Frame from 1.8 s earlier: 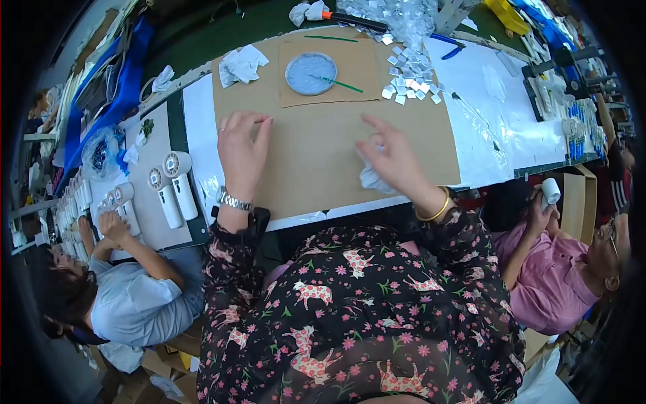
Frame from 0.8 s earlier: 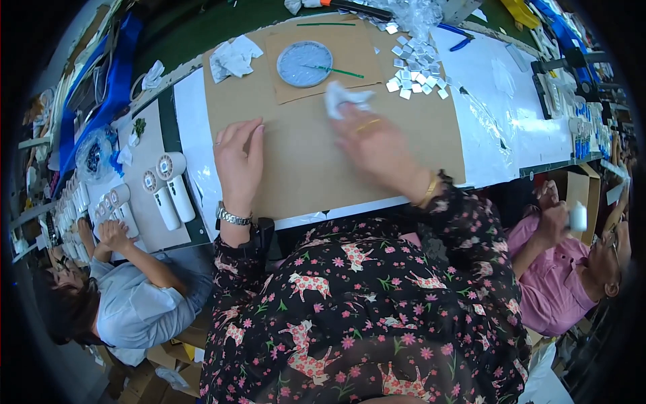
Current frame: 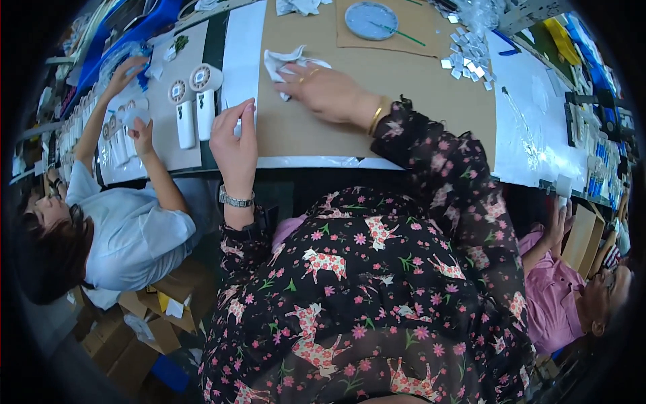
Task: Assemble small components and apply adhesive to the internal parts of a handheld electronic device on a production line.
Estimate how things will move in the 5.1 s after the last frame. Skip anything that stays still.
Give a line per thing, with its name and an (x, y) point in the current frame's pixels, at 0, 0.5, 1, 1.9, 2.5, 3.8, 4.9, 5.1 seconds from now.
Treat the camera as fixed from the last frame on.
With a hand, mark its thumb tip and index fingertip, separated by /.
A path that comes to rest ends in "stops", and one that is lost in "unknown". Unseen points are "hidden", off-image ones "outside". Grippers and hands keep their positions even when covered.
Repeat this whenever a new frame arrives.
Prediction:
white wiping cloth: (287, 65) (364, 128) (381, 108) (280, 72) (289, 106) (382, 88) (271, 153) (181, 197)
left hand: (249, 108)/(252, 102) (241, 123)/(241, 118) (247, 120)/(247, 115) (246, 129)/(245, 114) (264, 132)/(258, 113) (364, 82)/(364, 63) (245, 150)/(267, 126) (149, 200)/(180, 189)
right hand: (301, 100)/(279, 88) (376, 157)/(351, 137) (397, 128)/(388, 97) (289, 114)/(275, 95) (302, 154)/(281, 133) (398, 67)/(385, 61) (259, 142)/(247, 138) (190, 202)/(182, 180)

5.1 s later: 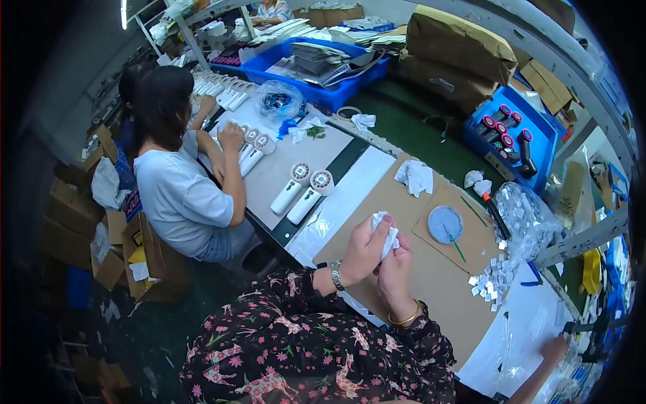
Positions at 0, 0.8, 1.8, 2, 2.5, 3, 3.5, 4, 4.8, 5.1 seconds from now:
white wiping cloth: (386, 231) (388, 209) (391, 221) (391, 215) (430, 254) (423, 227) (427, 144) (441, 143) (458, 168) (458, 168)
left hand: (387, 221)/(391, 229) (387, 195)/(392, 210) (407, 222)/(405, 213) (400, 219)/(398, 220) (406, 243)/(410, 239) (436, 232)/(433, 230) (450, 156)/(436, 162) (456, 149)/(451, 149) (457, 155)/(454, 156) (452, 224)/(435, 239)
right hand: (385, 236)/(380, 225) (415, 227)/(377, 219) (422, 230)/(396, 226) (426, 229)/(392, 227) (445, 256)/(437, 248) (452, 265)/(445, 260) (448, 271)/(440, 271) (464, 272)/(450, 275) (463, 271)/(451, 274) (468, 276)/(457, 287)

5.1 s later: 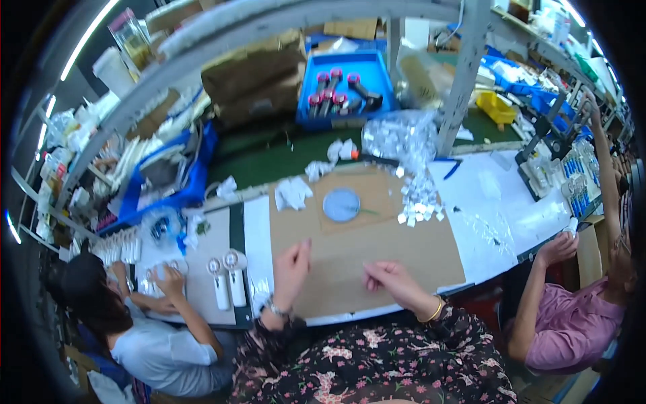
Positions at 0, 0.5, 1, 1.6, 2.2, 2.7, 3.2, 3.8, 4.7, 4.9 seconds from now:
plastic tub of gray paste: hidden outside outside outside outside outside outside outside outside (379, 5)
left hand: (308, 242)/(308, 264) (323, 304)/(319, 309) (323, 297)/(320, 303) (309, 86)/(293, 67) outside outside outside outside outside outside
right hand: (366, 264)/(366, 282) (373, 306)/(374, 313) (383, 248)/(380, 248) (491, 198)/(496, 167) (493, 239)/(499, 219) (494, 226)/(495, 209) (482, 230)/(483, 213) (482, 138)/(484, 118) (477, 203)/(480, 178) (480, 185)/(475, 177)

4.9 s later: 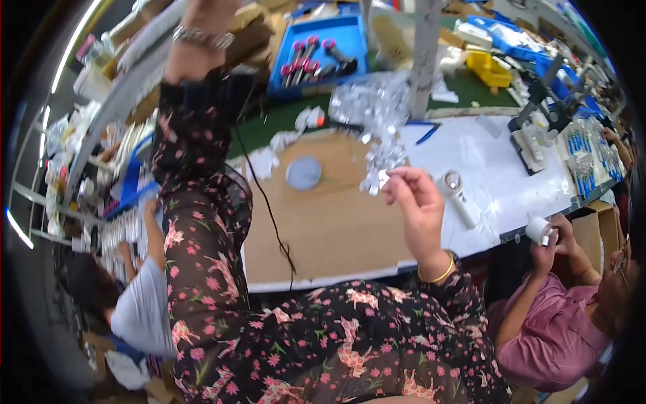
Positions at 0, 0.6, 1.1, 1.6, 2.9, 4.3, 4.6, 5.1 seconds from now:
crumpled white tissue: (261, 163) (261, 163) (279, 180) (216, 231) (230, 208) (271, 175) (259, 178) (259, 178)
plastic tub of gray paste: (254, 17) (178, 237) (177, 241) (168, 250) (183, 242) (213, 237) (221, 239) (231, 232)
green applicator stick: (320, 202) (320, 202) (320, 202) (320, 202) (320, 202) (320, 202) (320, 202) (332, 190)
paste-coated green stirring stick: hidden (171, 217) (168, 217) (155, 223) (174, 222) (196, 233) (206, 233) (225, 226)
left hand: outside (194, 247)/(159, 233) (188, 254)/(161, 234) (178, 266)/(155, 237) (194, 264)/(188, 243) (218, 252)/(212, 236) (232, 256)/(219, 237) (244, 252)/(225, 224)
right hand: (385, 190)/(383, 179) (243, 217)/(247, 210) (246, 201)/(251, 197) (188, 251)/(186, 247) (201, 242)/(201, 226) (251, 194)/(255, 190) (321, 200)/(327, 196) (331, 192)/(336, 190)

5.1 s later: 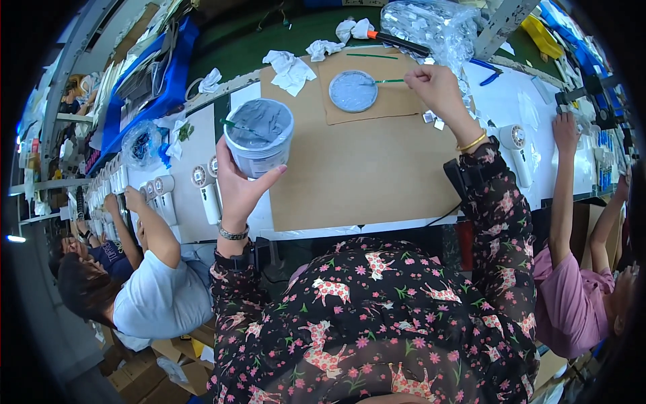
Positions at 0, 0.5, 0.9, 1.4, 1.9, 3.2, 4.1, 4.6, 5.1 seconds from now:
plastic tub of gray paste: (259, 136) (266, 133) (265, 140) (279, 142) (283, 135) (298, 124) (279, 127) (283, 128) (287, 123)
green applicator stick: (389, 81) (359, 85) (373, 75) stops
paste-coated green stirring stick: (243, 129) (292, 138) (294, 142) (312, 122) (315, 118) (321, 112) (323, 113) (323, 111) (317, 117)
left hand: (282, 168)/(242, 128) (278, 163)/(237, 118) (272, 165)/(233, 125) (278, 169)/(252, 124) (280, 163)/(257, 115) (290, 151)/(277, 103) (279, 156)/(257, 108) (284, 155)/(265, 107) (288, 150)/(271, 101)
right hand: (407, 77)/(410, 76) (354, 102)/(351, 96) (324, 149)/(326, 148) (335, 119)/(338, 114) (341, 117)/(341, 111) (332, 115)/(340, 112) (353, 116)/(345, 101) (360, 114)/(350, 105) (349, 121)/(347, 115)

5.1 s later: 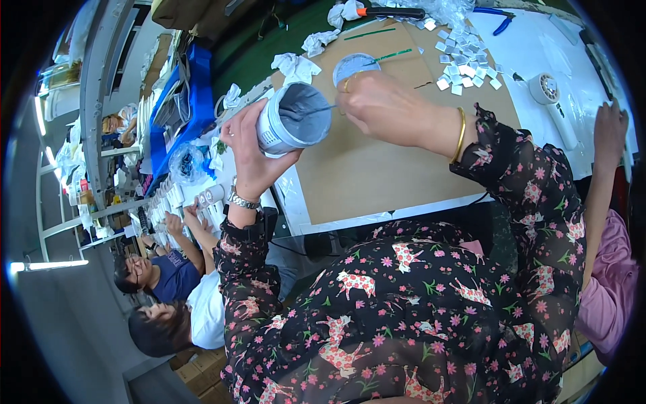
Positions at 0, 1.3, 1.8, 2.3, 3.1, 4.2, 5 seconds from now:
plastic tub of gray paste: (293, 119) (307, 72) (300, 79) (305, 79) (301, 82) (309, 71) (304, 57)
paste-coated green stirring stick: (322, 109) (328, 73) (317, 69) (331, 77) (338, 64) (352, 71) (340, 41)
left hand: (300, 145)/(270, 102) (297, 100)/(290, 50) (293, 105)/(282, 57) (306, 105)/(287, 55) (305, 110)/(284, 59) (299, 100)/(293, 48) (286, 84)/(292, 29)
right hand: (355, 109)/(352, 103) (348, 78)/(349, 75) (337, 73)/(338, 69) (363, 86)/(362, 81) (368, 73)/(370, 68) (377, 73)/(382, 73) (367, 48)/(362, 43)

